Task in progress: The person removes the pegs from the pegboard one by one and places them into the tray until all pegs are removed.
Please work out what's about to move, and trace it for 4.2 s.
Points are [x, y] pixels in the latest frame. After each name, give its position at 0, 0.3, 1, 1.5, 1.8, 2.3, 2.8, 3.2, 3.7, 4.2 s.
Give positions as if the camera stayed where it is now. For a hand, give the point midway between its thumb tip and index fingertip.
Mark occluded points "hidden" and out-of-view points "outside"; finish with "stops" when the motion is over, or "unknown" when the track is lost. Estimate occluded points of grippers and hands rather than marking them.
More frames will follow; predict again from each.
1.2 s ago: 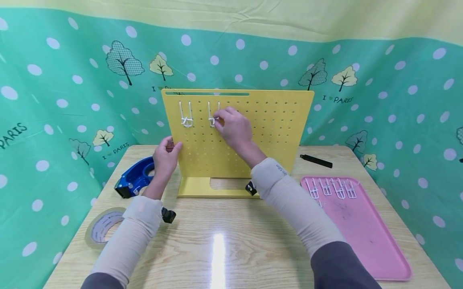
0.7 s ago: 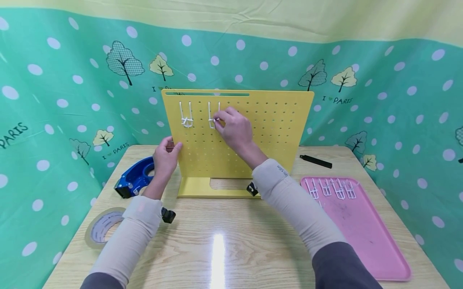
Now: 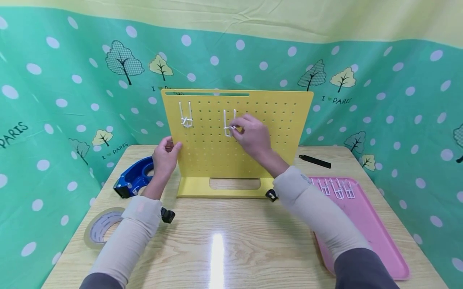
white wire peg hook: [229, 125] [253, 133] [293, 155] [318, 176] [327, 190] [332, 207] stops
right hand: [227, 126] [250, 134] [293, 157] [319, 177] [327, 192] [331, 208] [332, 212] [331, 213] [342, 197] [323, 172]

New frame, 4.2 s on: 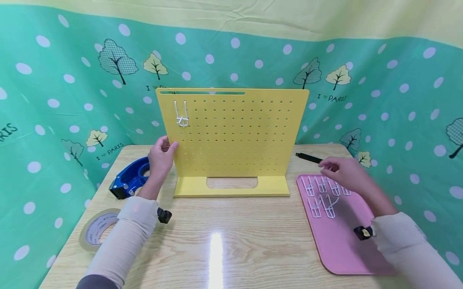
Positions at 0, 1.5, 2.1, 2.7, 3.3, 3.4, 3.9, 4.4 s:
white wire peg hook: [182, 117] [182, 117] [181, 117] [180, 117] [180, 116] [181, 116] [207, 123] [252, 136]
right hand: [319, 170] [193, 123] [177, 117] [177, 116] [175, 117] [177, 118] [204, 125] [250, 137]

